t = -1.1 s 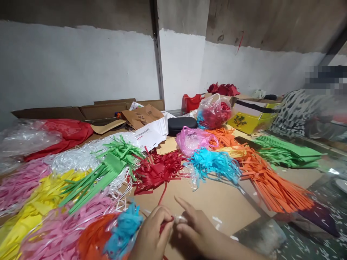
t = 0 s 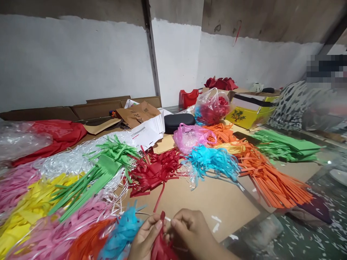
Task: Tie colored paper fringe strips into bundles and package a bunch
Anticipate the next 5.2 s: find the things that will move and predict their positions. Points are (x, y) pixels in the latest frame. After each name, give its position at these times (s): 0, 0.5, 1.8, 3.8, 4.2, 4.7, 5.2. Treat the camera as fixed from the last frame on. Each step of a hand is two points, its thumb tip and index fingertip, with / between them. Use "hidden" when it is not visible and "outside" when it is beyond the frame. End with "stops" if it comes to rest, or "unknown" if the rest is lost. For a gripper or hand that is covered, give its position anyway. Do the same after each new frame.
red paper fringe tassel: (162, 246) (160, 250) (167, 258) outside outside outside outside
orange paper fringe tassel: (91, 241) (91, 241) (91, 241) (91, 241) (91, 241) (92, 253) outside
large pile of pink paper fringe: (60, 233) (60, 233) (60, 233) outside outside outside outside
left hand: (162, 222)/(159, 217) (161, 225)/(159, 224) (170, 233)/(165, 223) (40, 253)/(57, 236) (73, 241)/(82, 227) outside/(67, 247) (68, 244)/(76, 231)

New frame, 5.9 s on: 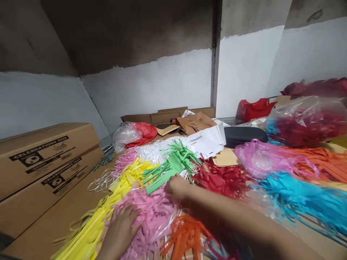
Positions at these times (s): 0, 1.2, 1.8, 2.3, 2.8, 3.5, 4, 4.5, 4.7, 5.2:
large pile of pink paper fringe: (146, 219) (144, 219) (149, 203) (141, 213) (146, 215) (141, 215) (144, 213) (140, 215) (142, 216) (143, 212)
left hand: (138, 220)/(140, 210) (137, 194)/(136, 188) (137, 215)/(141, 198) (141, 223)/(140, 205) (127, 206)/(128, 206) (147, 224)/(144, 217) (131, 218)/(129, 202) (137, 216)/(136, 207) (139, 210)/(141, 210) (129, 191)/(132, 191)
right hand: (167, 196)/(169, 196) (151, 204)/(155, 204) (160, 185)/(159, 187) (154, 208)/(149, 201) (170, 187)/(169, 187) (163, 194)/(162, 192) (163, 189)/(160, 186) (151, 206)/(153, 205) (149, 207)/(150, 202) (152, 226)/(153, 220)

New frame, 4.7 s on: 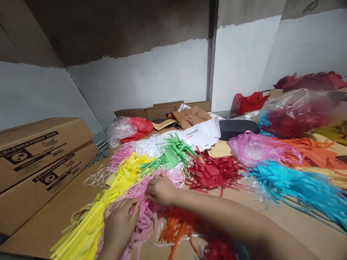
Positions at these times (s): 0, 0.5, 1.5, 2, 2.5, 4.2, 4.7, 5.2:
red paper fringe tassel: (219, 250) (219, 250) (219, 244) (211, 231) hidden hidden hidden hidden
blue paper fringe tassel: (240, 251) (229, 241) (210, 225) (218, 227) (218, 227) hidden hidden hidden
large pile of pink paper fringe: (141, 207) (142, 203) (170, 179) stops
pink fringed paper sheet: hidden (140, 188) (179, 162) (208, 143) (245, 173) (242, 214) (238, 217) (237, 217)
left hand: (138, 202)/(139, 202) (127, 184)/(130, 185) unknown
right hand: (148, 199)/(148, 194) (151, 215)/(152, 210) (224, 257)/(210, 240) (237, 232)/(235, 226) (260, 245)/(245, 219) (260, 226)/(262, 232) (243, 211)/(245, 212) (242, 210)/(247, 212)

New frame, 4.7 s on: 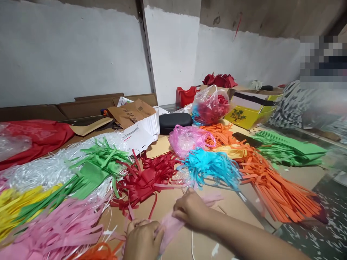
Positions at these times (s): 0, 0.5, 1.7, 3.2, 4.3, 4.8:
pink fringed paper sheet: (169, 226) (169, 225) (170, 223) (171, 230) (173, 225) (177, 224)
left hand: (160, 224)/(159, 238) (159, 220)/(159, 232) (159, 235)/(165, 234) (158, 241)/(169, 239) (167, 229)/(171, 228) (165, 228)/(168, 232)
right hand: (174, 216)/(176, 216) (174, 214)/(178, 214) (183, 217)/(184, 220) (183, 238)/(186, 242) (181, 225)/(182, 222) (185, 222)/(190, 223)

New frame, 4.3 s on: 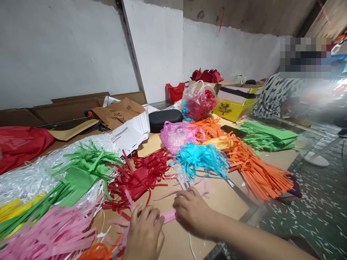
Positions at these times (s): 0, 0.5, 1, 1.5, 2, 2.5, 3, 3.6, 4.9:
pink fringed paper sheet: (168, 217) (171, 216) (171, 215) (172, 223) (171, 225) (169, 222) (168, 221) (170, 221) (172, 217)
left hand: (162, 222)/(165, 220) (160, 221)/(163, 224) (157, 218)/(155, 229) (167, 231)/(169, 229) (162, 228)/(162, 231) (159, 232)/(166, 231) (158, 232)/(163, 235) (158, 230)/(162, 235) (160, 220)/(162, 224)
right hand: (175, 216)/(176, 212) (180, 213)/(184, 213) (183, 207)/(184, 208) (181, 230)/(182, 221) (179, 228)/(177, 219) (179, 218)/(181, 220) (182, 220)/(181, 221) (182, 221)/(184, 223) (181, 210)/(184, 213)

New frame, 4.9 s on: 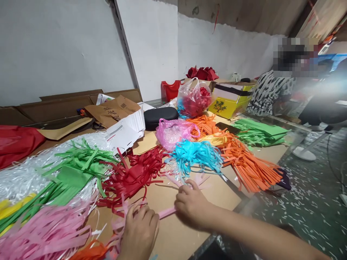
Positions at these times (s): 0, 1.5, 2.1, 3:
left hand: (155, 216)/(157, 219) (160, 210)/(162, 214) (152, 219)/(162, 219) (164, 213)/(168, 215)
right hand: (176, 205)/(178, 208) (173, 202)/(173, 200) (174, 205)/(176, 207) (170, 206)/(174, 206)

